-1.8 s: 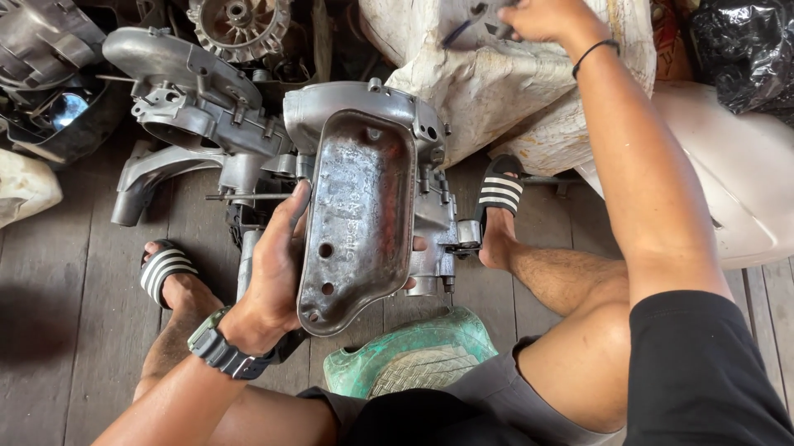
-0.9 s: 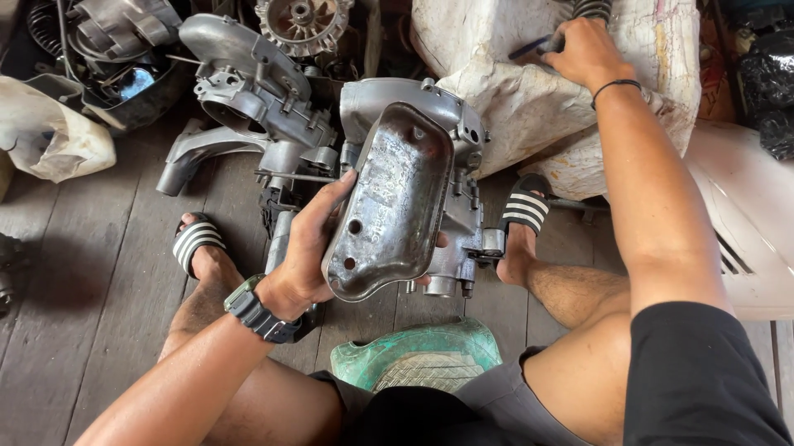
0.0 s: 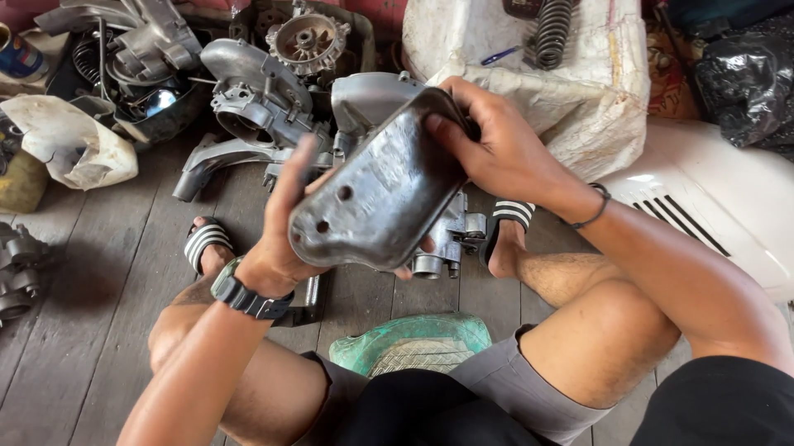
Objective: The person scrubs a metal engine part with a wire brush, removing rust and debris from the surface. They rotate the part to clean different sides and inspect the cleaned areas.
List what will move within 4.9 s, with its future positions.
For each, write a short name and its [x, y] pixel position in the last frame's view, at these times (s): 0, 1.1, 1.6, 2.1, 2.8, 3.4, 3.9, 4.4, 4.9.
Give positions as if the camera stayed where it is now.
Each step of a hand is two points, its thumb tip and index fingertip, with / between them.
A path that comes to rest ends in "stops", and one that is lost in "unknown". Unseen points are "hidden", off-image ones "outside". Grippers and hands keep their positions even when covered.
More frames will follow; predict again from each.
metal engine cover pan: [382, 183] [346, 210] [382, 225] [396, 224] [430, 241] [443, 250] [443, 253] [439, 259] [440, 268]
small dark piece of sandpaper: [469, 124] [455, 196] [450, 198] [448, 209] hidden hidden hidden hidden hidden
left hand: [310, 141]/[424, 164] [359, 300]/[326, 164] [384, 281]/[367, 196] [405, 326]/[387, 184] [407, 346]/[400, 192] [408, 346]/[412, 191] [409, 345]/[412, 192] [414, 313]/[409, 193] [408, 271]/[408, 192]
right hand: [429, 116]/[432, 124] [452, 199]/[438, 184] [447, 202]/[440, 190] [447, 223]/[455, 211] [459, 235]/[449, 215] [459, 250]/[449, 227] [461, 256]/[452, 231] [454, 260]/[444, 234] [450, 268]/[441, 241]

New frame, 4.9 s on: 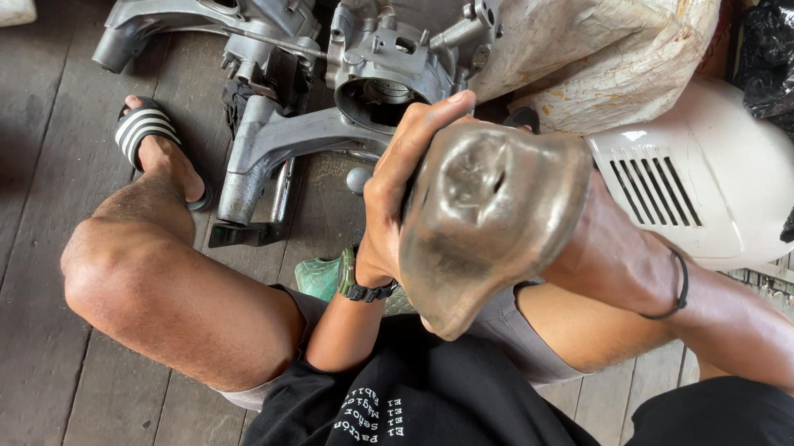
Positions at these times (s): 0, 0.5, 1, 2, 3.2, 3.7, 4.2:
metal engine cover pan: [490, 217] [477, 235] [463, 261] [369, 268] [455, 160] stops
small dark piece of sandpaper: hidden hidden hidden [463, 198] [539, 97] [521, 123] [525, 131]
left hand: [451, 215]/[457, 101] [444, 201]/[453, 108] [447, 213]/[446, 125] [386, 196]/[395, 152] [459, 154]/[466, 82] [458, 157]/[462, 79] [443, 162]/[445, 91]
right hand: [474, 211]/[472, 176] [468, 220]/[465, 183] [456, 226]/[454, 206] [440, 211]/[453, 171] [519, 97]/[535, 90] [506, 129]/[513, 119] [506, 135]/[512, 124]

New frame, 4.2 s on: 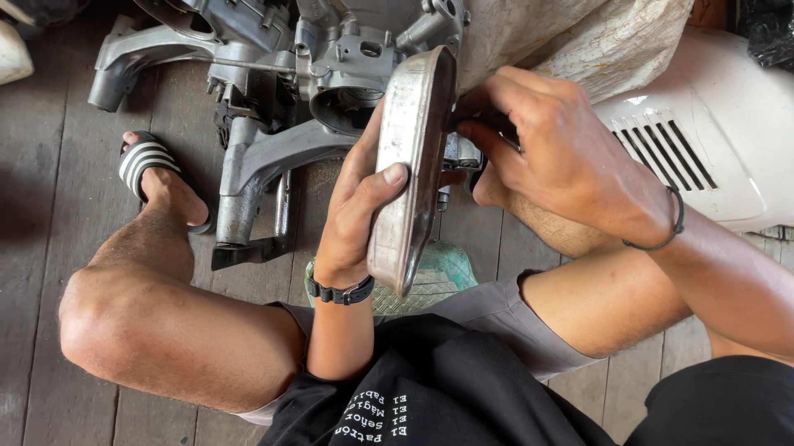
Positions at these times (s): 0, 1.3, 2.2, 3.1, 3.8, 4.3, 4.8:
metal engine cover pan: [412, 167] [415, 150] [424, 109] [437, 117] [440, 120] [438, 122] [442, 116]
small dark piece of sandpaper: [484, 123] [449, 144] [516, 30] [489, 74] [480, 129] stops
left hand: [398, 167]/[399, 92] [379, 115]/[364, 53] [347, 148]/[401, 103] [371, 153]/[431, 134] [373, 167]/[405, 191] [373, 169]/[435, 167] [450, 203]/[445, 177]
right hand: [466, 129]/[469, 118] [450, 153]/[454, 148] [518, 42]/[508, 39] [488, 94]/[501, 59] [456, 143]/[460, 124] [461, 150]/[456, 115] [471, 158]/[464, 121]

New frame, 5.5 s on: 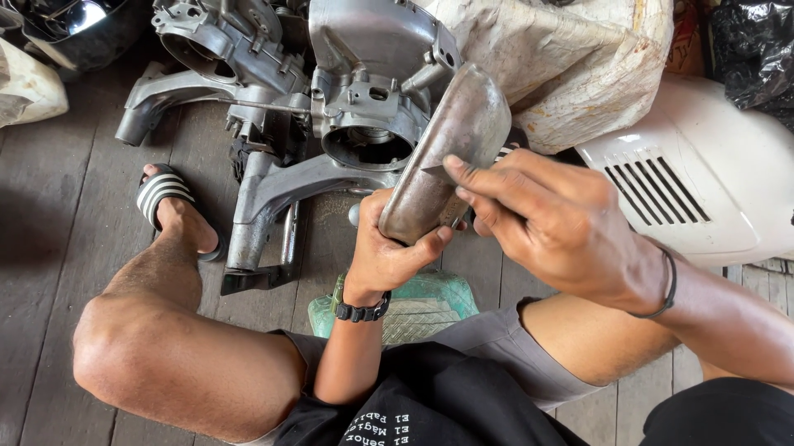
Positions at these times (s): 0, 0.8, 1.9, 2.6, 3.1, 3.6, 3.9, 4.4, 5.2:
small dark piece of sandpaper: [444, 173] [449, 173] [469, 150] [470, 161] [469, 167] [461, 170] [455, 175] [451, 181] [460, 169]
left hand: [452, 230]/[450, 217] [446, 230]/[422, 227] [445, 231]/[454, 205] [445, 232]/[458, 192] [444, 230]/[453, 194] [448, 229]/[461, 201] [449, 230]/[460, 202] [448, 231]/[459, 202] [446, 235]/[459, 191]
right hand: [469, 192]/[452, 167] [465, 200]/[459, 176] [483, 172]/[483, 145] [478, 182]/[482, 154] [475, 192]/[481, 165] [474, 196]/[477, 166] [472, 198]/[469, 169] [466, 203]/[465, 175] [473, 196]/[478, 166]

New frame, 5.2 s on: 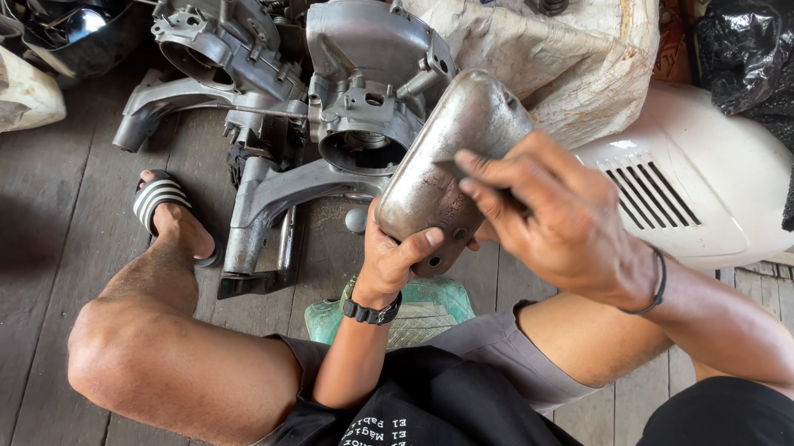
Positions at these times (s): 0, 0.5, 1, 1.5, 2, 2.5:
left hand: [441, 234]/[454, 193] [445, 232]/[460, 196] [448, 233]/[460, 207] stops
right hand: [467, 196]/[471, 167] [473, 187]/[480, 167] [475, 187]/[483, 166] [478, 184]/[482, 163] [479, 184]/[479, 161] [476, 201]/[474, 177]

